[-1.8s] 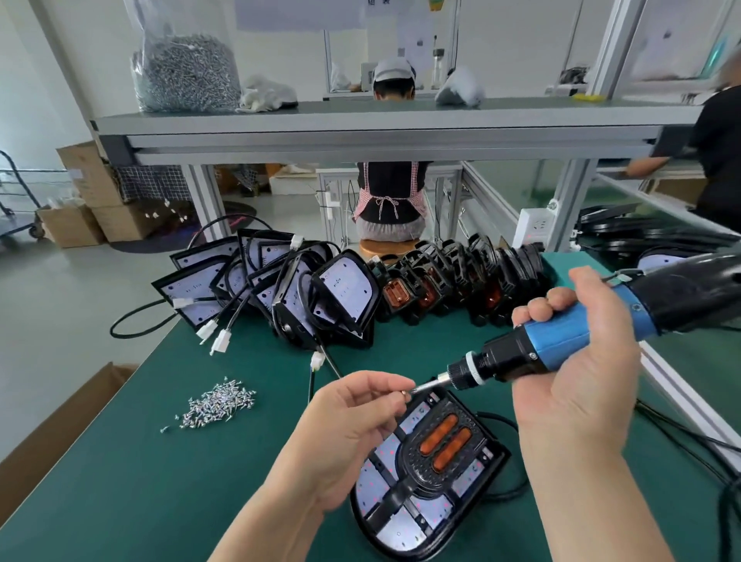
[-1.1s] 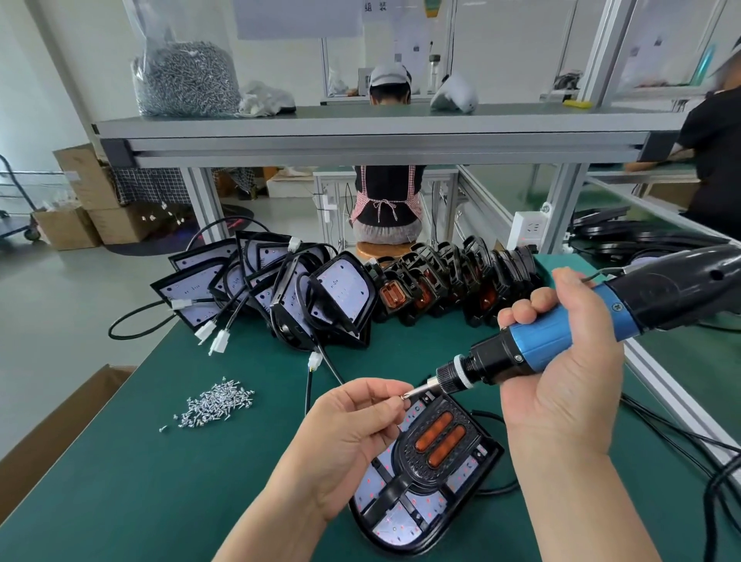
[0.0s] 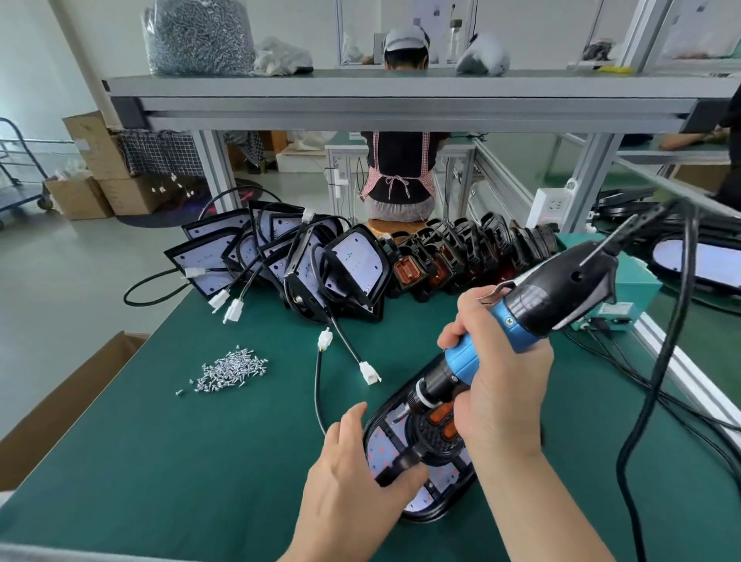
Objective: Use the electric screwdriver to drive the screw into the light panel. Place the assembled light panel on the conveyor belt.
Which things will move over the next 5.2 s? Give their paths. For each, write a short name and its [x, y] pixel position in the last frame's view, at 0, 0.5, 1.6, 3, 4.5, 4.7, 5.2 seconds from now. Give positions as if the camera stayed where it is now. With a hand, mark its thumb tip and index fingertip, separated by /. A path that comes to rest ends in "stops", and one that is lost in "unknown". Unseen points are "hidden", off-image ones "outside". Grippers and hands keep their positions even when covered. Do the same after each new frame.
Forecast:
blue and black electric screwdriver: [489, 342] [475, 351] [436, 357] [566, 357] [580, 363] stops
assembled light panel with orange strips: [423, 446] [422, 448] [433, 457] [426, 414] [438, 433] [456, 406] [511, 393]
left hand: [427, 465]/[368, 388] [430, 470]/[393, 430] [429, 458]/[398, 424] [393, 408]/[381, 437] [394, 439]/[380, 394] [402, 412]/[391, 363] [450, 395]/[463, 368]
right hand: [458, 300]/[472, 302] [445, 311]/[463, 309] [389, 341]/[404, 358] [544, 343]/[576, 347] [454, 428]/[467, 407] [481, 414]/[463, 392] [542, 414]/[481, 376]

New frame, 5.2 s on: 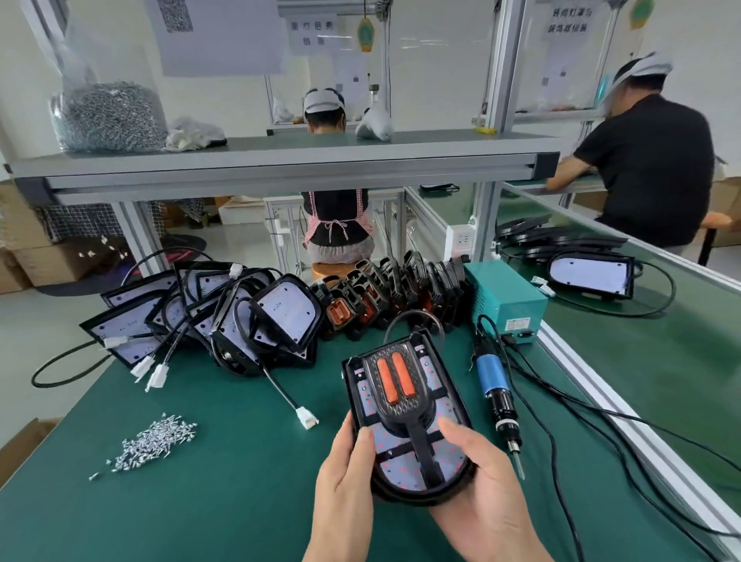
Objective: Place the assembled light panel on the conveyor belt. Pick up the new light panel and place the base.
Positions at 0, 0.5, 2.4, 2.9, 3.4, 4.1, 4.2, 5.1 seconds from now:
assembled light panel with orange strips: [408, 415] [424, 399] outside outside outside outside outside hidden
left hand: [369, 427]/[378, 399] [365, 401]/[388, 405] [404, 419]/[398, 411] [408, 417]/[400, 413] [412, 423]/[400, 419] [405, 425]/[394, 417] [396, 437]/[392, 418] [297, 325]/[236, 305]
right hand: [429, 429]/[389, 404] [435, 442]/[395, 407] outside [734, 365]/outside [739, 355]/[736, 366] [476, 392]/[477, 378] [447, 399]/[449, 382] [401, 421]/[387, 420]

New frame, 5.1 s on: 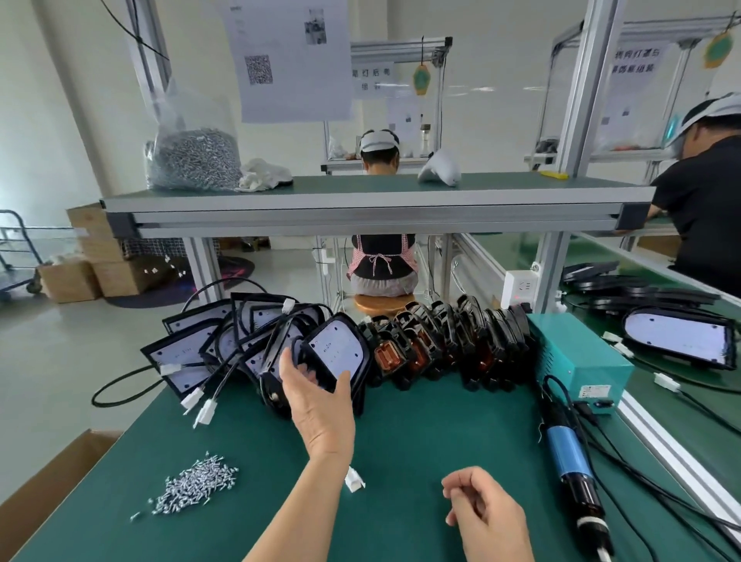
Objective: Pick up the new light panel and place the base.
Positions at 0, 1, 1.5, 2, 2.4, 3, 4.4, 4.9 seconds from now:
white LED panel with black rim: [338, 350] [375, 445] outside [414, 526] [382, 461] [406, 468] [395, 509] [396, 512]
left hand: [347, 371]/[288, 346] [358, 385]/[365, 377] [451, 495]/[488, 481] [405, 437]/[424, 432] [373, 384]/[382, 373] [399, 465]/[400, 442] [375, 501]/[360, 452] [375, 506]/[364, 454]
right hand: [456, 497]/[442, 496] [493, 453]/[482, 430] unknown

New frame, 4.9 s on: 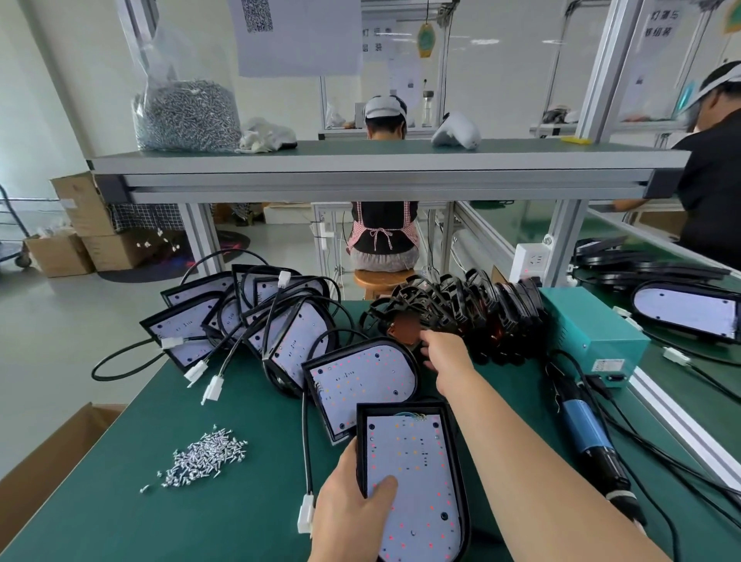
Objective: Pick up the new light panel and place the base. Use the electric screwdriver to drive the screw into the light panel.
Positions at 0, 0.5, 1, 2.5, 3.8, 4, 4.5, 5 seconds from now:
white LED panel with black rim: [411, 484] [412, 489] [412, 492] [415, 498] [422, 500] [422, 499] [431, 508] [431, 508]
black base frame with orange strips: [403, 327] [435, 328] [467, 341] [414, 475] [435, 490] stops
left hand: [390, 479]/[378, 428] [390, 476]/[382, 432] [390, 479]/[375, 427] [389, 462]/[382, 431] [265, 420]/[276, 415] [233, 448]/[242, 441] [229, 445]/[228, 451] [226, 454]/[240, 432]
right hand: [425, 334]/[428, 344] [466, 338]/[453, 321] [485, 321]/[484, 316] [403, 396]/[405, 395] [459, 504]/[442, 451] [458, 503]/[442, 451] [525, 461]/[530, 424] [568, 454]/[618, 457]

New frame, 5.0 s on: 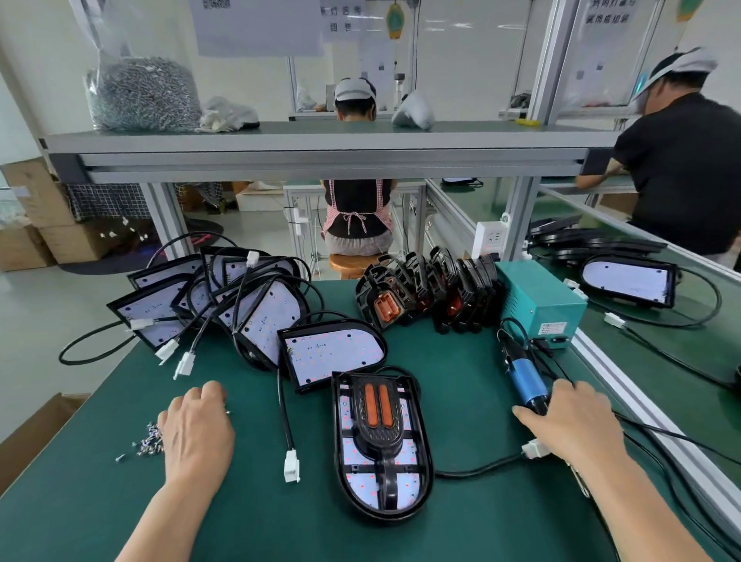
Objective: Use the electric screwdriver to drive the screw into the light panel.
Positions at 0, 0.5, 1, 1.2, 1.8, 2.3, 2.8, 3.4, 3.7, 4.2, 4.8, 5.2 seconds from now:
blue and black electric screwdriver: [529, 382] [538, 380] [543, 344] [530, 335] [470, 359] [510, 348] [539, 323] [538, 323] [538, 328] [545, 329] [490, 295] [466, 300]
small silver screw: hidden hidden hidden hidden hidden hidden [401, 400] [404, 395] [406, 398] [402, 390] [417, 383] [409, 389]
left hand: [201, 423]/[214, 403] [222, 392]/[225, 394] [315, 375]/[318, 369] [353, 377]/[360, 372] [451, 425]/[461, 424] [425, 391]/[425, 386] [391, 411]/[393, 397] [403, 410]/[407, 399] [401, 407]/[406, 396] [402, 407]/[385, 365] [389, 404]/[342, 368] [386, 407]/[346, 359]
right hand: [514, 405]/[556, 404] [525, 399]/[550, 392] [532, 315]/[512, 345] [532, 319]/[504, 320] [443, 344]/[445, 345] [476, 312]/[489, 300] [541, 269]/[540, 282] [530, 273]/[536, 292] [528, 280]/[532, 293] [527, 287]/[534, 298] [470, 267]/[484, 273] [446, 279]/[458, 281]

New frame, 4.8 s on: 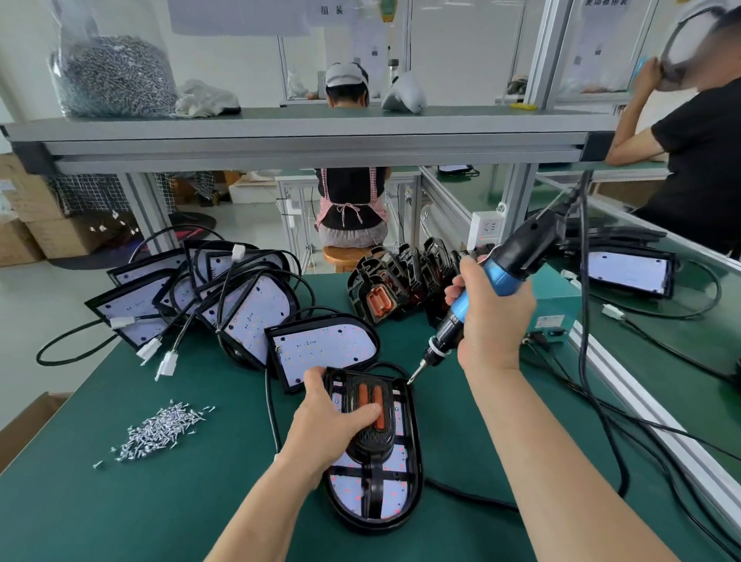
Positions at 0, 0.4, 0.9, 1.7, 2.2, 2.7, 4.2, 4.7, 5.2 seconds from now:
blue and black electric screwdriver: [484, 290] [461, 297] [445, 300] [428, 301] [458, 301] [534, 386] [532, 375] [526, 373] [523, 371]
left hand: [380, 403]/[331, 366] [377, 407]/[336, 357] [376, 404]/[336, 356] [377, 405]/[335, 360] [376, 402]/[333, 356] [376, 392]/[322, 352] [380, 457]/[382, 451] [383, 449]/[382, 443] [374, 449]/[386, 447]
right hand: [463, 260]/[478, 266] [438, 272]/[452, 274] [420, 276]/[435, 277] [400, 291]/[411, 285] [429, 280]/[441, 273] [533, 343]/[533, 362] [519, 331]/[524, 347] [513, 327]/[519, 342] [509, 327]/[520, 339]

